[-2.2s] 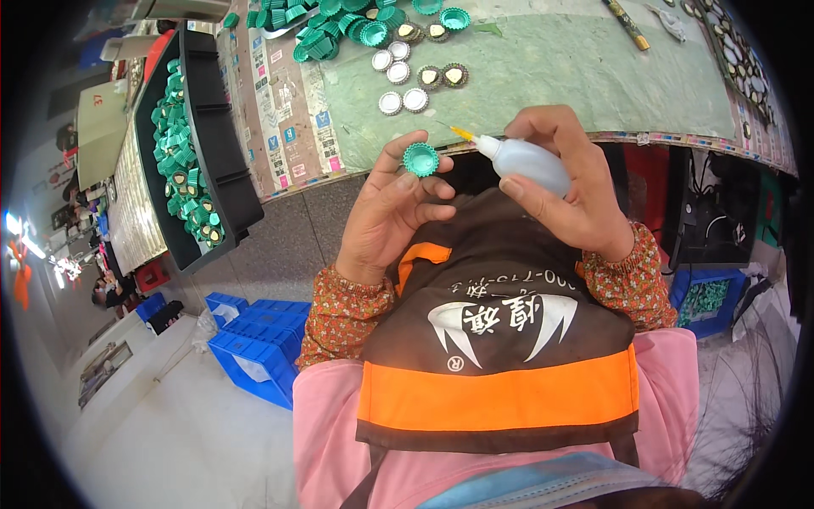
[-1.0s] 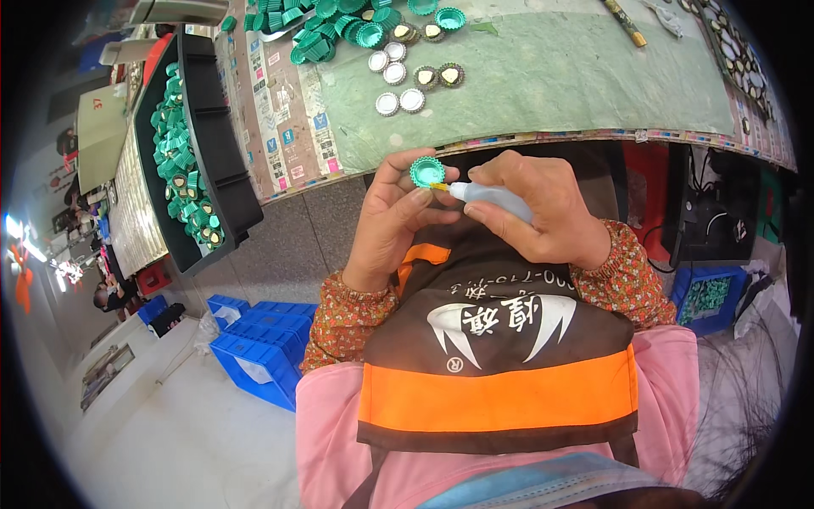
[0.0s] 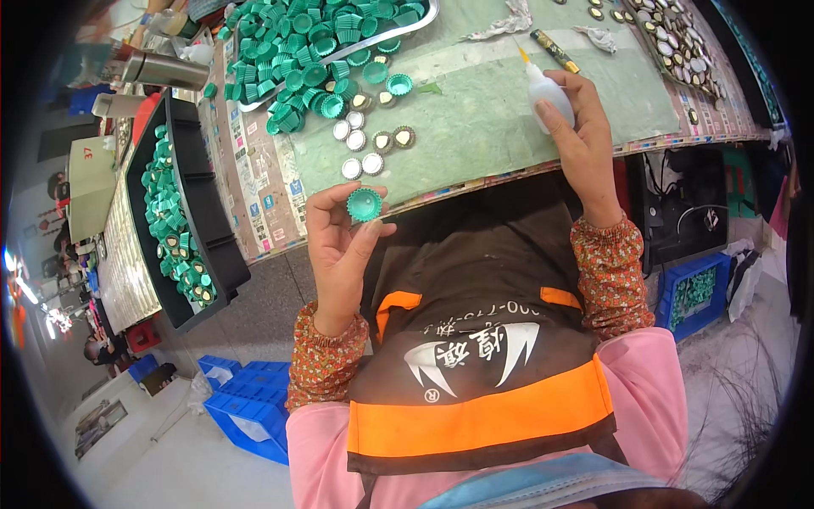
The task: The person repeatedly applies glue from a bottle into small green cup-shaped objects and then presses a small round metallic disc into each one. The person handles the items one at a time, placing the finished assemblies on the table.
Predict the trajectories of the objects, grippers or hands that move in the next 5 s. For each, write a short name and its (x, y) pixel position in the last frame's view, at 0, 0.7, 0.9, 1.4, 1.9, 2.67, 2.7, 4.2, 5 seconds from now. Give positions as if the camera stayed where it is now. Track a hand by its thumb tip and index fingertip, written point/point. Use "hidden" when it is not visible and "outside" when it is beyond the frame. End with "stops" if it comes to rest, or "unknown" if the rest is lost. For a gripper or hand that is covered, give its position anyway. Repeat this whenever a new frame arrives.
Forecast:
glue bottle with yellow nozzle: (547, 95) (541, 56) (537, 52) (543, 57) (540, 64) stops
green fluted cup: (364, 204) (334, 210) (334, 211) (336, 212) (341, 211) (373, 217) (375, 217) (392, 225) (404, 229)
brown disc with cream heart: (403, 137) (403, 137) (403, 137) (403, 137) (403, 137) (444, 147) (444, 147) (394, 226) (403, 235)
left hand: (375, 219)/(355, 185) (336, 224)/(328, 191) (338, 225)/(329, 192) (337, 226)/(331, 193) (341, 226)/(336, 192) (365, 233)/(369, 193) (367, 233)/(371, 192) (389, 239)/(392, 203) (400, 235)/(401, 213)
right hand: (542, 102)/(547, 79) (549, 57)/(551, 38) (548, 55)/(550, 37) (556, 53)/(558, 39) (522, 61)/(526, 44) (465, 143)/(447, 129) (466, 142)/(450, 126) (413, 240)/(403, 211) (420, 238)/(426, 219)

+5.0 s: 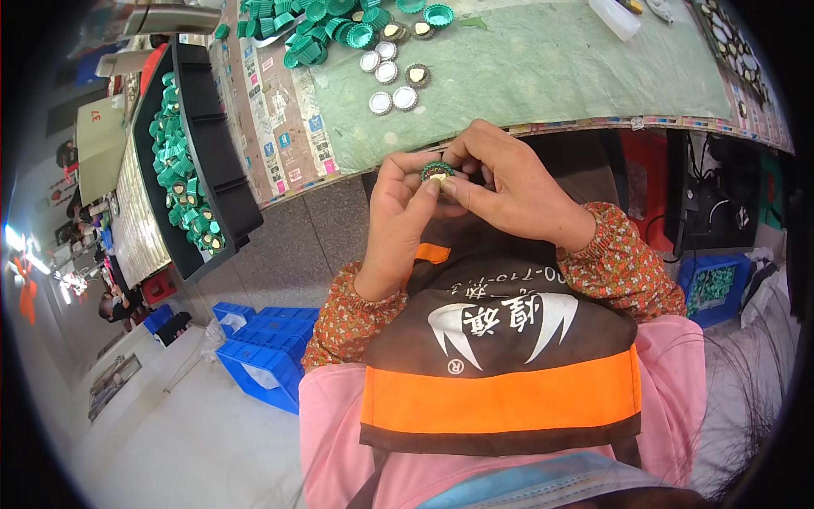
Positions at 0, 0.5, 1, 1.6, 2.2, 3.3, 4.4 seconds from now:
glue bottle with yellow nozzle: (613, 15) (613, 15) (613, 15) (613, 15) (606, 6) (641, 47) (536, 98)
green fluted cup: (438, 173) (434, 180) (436, 182) (234, 166) hidden hidden hidden
green fluted cup: (438, 15) (438, 15) (438, 15) (438, 15) (438, 15) (438, 15) (461, 127)
left hand: (434, 179)/(434, 155) (430, 184)/(433, 164) (434, 187)/(438, 168) (227, 182)/(239, 152) (435, 64)/(442, 33) outside (437, 132)/(463, 109)
right hand: (456, 185)/(463, 164) (441, 191)/(460, 178) (444, 190)/(460, 182) (593, 45)/(595, 26) (611, 23)/outside (623, 52)/(610, 47) (520, 125)/(521, 90)

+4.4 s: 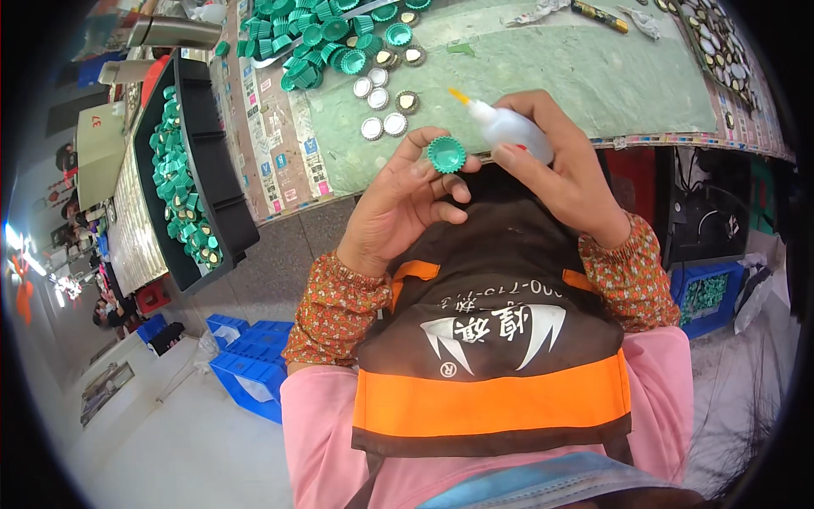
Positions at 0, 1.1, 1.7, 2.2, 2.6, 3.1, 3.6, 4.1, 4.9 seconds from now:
glue bottle with yellow nozzle: (511, 131) (498, 209) (540, 167) (494, 200) (491, 202) (500, 198) (621, 67) (588, 31) (595, 44)
green fluted cup: (446, 154) (437, 166) (414, 169) (416, 174) (416, 174) (413, 173) (410, 161) (395, 161) (378, 173)
brown disc with cream heart: (413, 56) (413, 56) (413, 56) (413, 56) (413, 56) (413, 56) (413, 56) (413, 56) (461, 94)
left hand: (423, 159)/(449, 136) (422, 177)/(438, 140) (413, 177)/(414, 152) (401, 176)/(418, 166) (408, 180)/(416, 163) (418, 194)/(407, 154) (404, 176)/(407, 138) (385, 174)/(391, 139) (366, 185)/(376, 151)
right hand: (502, 152)/(504, 118) (484, 219)/(490, 193) (525, 170)/(534, 146) (476, 209)/(486, 178) (473, 209)/(486, 183) (480, 211)/(492, 178) (616, 60)/(617, 51) (593, 32)/(607, 23) (483, 99)/(462, 89)

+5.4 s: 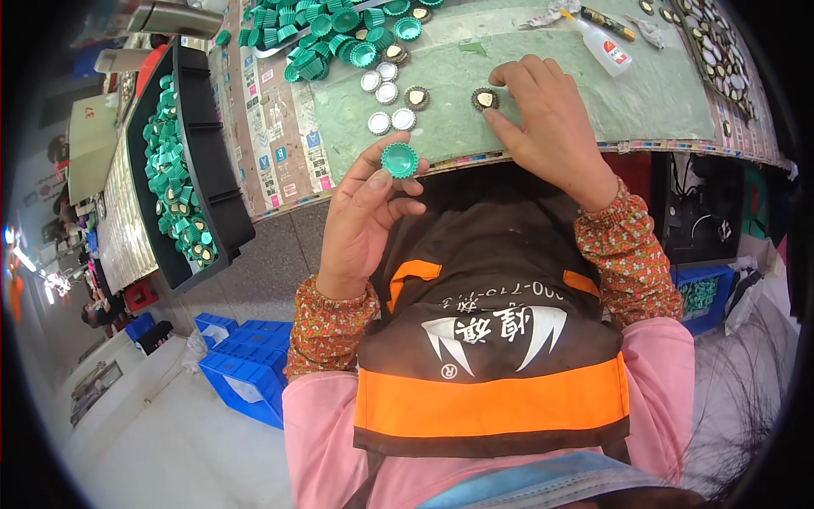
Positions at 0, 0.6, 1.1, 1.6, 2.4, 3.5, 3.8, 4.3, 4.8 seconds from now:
glue bottle with yellow nozzle: (605, 48) (605, 48) (605, 48) (605, 48) (605, 48) (605, 50) (599, 42) (560, 83) (497, 129)
green fluted cup: (399, 159) (410, 167) (421, 177) (426, 179) (432, 183) hidden hidden hidden hidden
green fluted cup: (362, 55) (362, 55) (362, 55) (362, 55) (362, 55) (362, 55) (362, 55) (373, 69) (465, 157)
brown disc with cream heart: (485, 99) (436, 164) (431, 179) (434, 181) (434, 191) hidden hidden hidden hidden
left hand: (383, 171)/(401, 137) (390, 177)/(414, 146) (405, 184)/(424, 156) (414, 187)/(427, 155) (430, 191)/(431, 169) (182, 176)/(202, 133) (336, 84)/(344, 71) (378, 78)/(372, 60) (453, 168)/(461, 138)
right hand: (500, 108)/(504, 86) (455, 183)/(449, 151) (449, 191)/(447, 168) (452, 196)/(453, 173) (451, 193)/(458, 186) (612, 57)/(619, 23) (606, 53)/(602, 20) (545, 89)/(541, 59) (478, 148)/(480, 106)

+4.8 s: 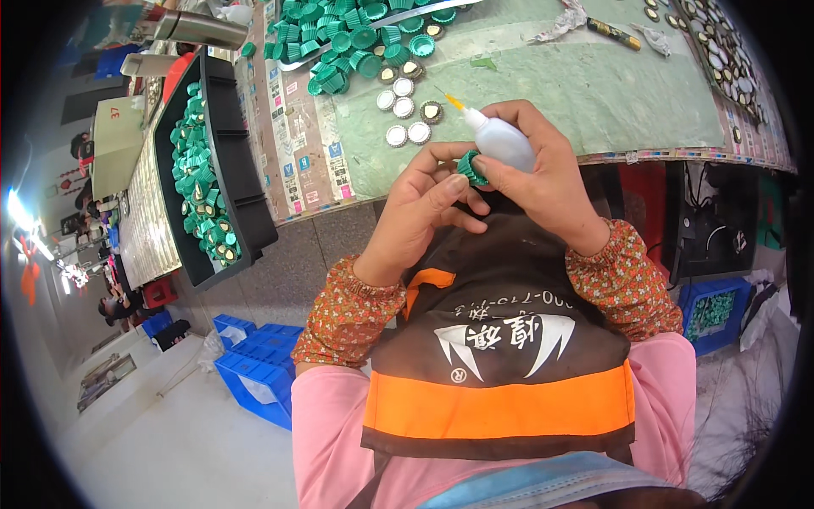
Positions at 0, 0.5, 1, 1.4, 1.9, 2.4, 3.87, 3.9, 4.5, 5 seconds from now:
glue bottle with yellow nozzle: (502, 141) (514, 165) (515, 210) (508, 213) (530, 190) (603, 101) (617, 65) stops
green fluted cup: (473, 168) (436, 164) (440, 173) (443, 177) (437, 184) (428, 174) (392, 171) (395, 170) (413, 175) (429, 188)
brown disc with cream heart: (431, 112) (431, 112) (431, 112) (431, 112) (431, 112) (431, 112) (466, 125) (467, 126) (445, 160) (438, 190)
left hand: (462, 178)/(472, 150) (413, 167)/(440, 138) (422, 179)/(445, 147) (427, 183)/(449, 151) (411, 183)/(445, 179) (426, 191)/(421, 156) (374, 178)/(392, 149) (376, 178)/(396, 150) (392, 184)/(416, 153) (415, 193)/(435, 165)
right hand: (486, 159)/(488, 120) (504, 179)/(502, 139) (495, 218)/(499, 187) (490, 219)/(496, 193) (507, 197)/(518, 173) (593, 94)/(596, 80) (481, 129)/(474, 105) (484, 132)/(478, 107) (462, 177)/(460, 148) (458, 202)/(454, 180)

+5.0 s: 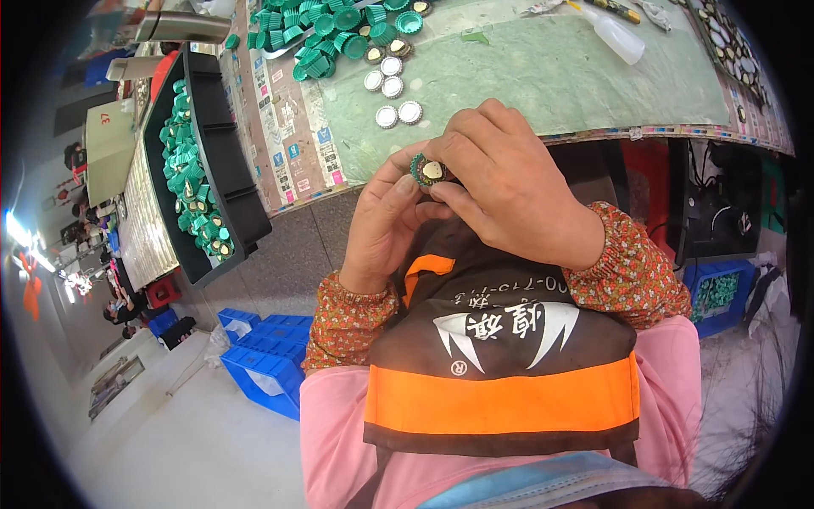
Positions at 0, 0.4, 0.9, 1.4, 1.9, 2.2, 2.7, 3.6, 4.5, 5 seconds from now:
green fluted cup: (422, 169) (428, 172) (433, 170) (439, 176) (431, 178) (436, 177) (434, 184) (431, 184) hidden hidden
green fluted cup: hidden hidden hidden hidden hidden hidden hidden hidden (309, 72) (339, 90)
left hand: (407, 175)/(428, 145) (413, 176)/(432, 147) (427, 171)/(433, 156) (434, 182)/(436, 163) (428, 183)/(428, 166) (431, 183)/(431, 166) (427, 183)/(428, 170) (430, 185)/(431, 172) (324, 74)/(310, 63) (361, 100)/(336, 100)
right hand: (454, 183)/(448, 160) (455, 190)/(445, 162) (452, 187)/(450, 160) (451, 188)/(462, 180) (443, 186)/(456, 181) (449, 187)/(457, 174) (446, 197)/(455, 191) (449, 181)/(453, 181) (612, 36)/(611, 6) (587, 41)/(590, 23)

